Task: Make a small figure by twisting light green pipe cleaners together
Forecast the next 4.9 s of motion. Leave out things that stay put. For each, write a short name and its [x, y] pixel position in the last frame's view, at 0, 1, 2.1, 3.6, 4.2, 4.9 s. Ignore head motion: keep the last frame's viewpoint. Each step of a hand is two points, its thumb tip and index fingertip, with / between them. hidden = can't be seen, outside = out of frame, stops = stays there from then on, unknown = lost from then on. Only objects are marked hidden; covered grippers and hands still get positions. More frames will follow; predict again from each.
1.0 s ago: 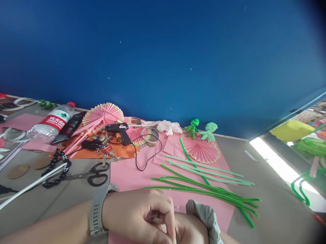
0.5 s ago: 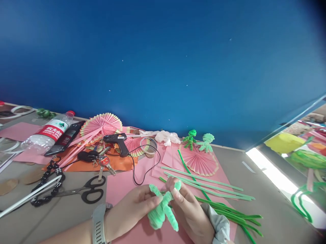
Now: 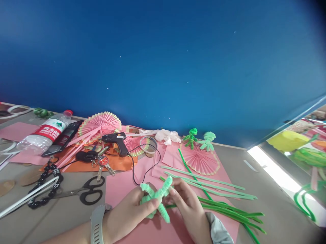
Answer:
light green pipe cleaner figure: [157, 199] [154, 198] [152, 196] [154, 191] [156, 215] [155, 210]
light green pipe cleaner: [208, 191] [208, 191] [206, 200] [204, 215] [194, 213] [185, 209]
left hand: [161, 197]/[161, 205] [160, 194]/[160, 205] [156, 186]/[156, 196] [155, 188]/[152, 199] [164, 202]/[163, 214] [162, 195]/[162, 205]
right hand: [169, 188]/[168, 190] [164, 201]/[161, 203] [175, 192]/[167, 193] [164, 206]/[157, 198] [174, 192]/[173, 194] [171, 195]/[169, 196]

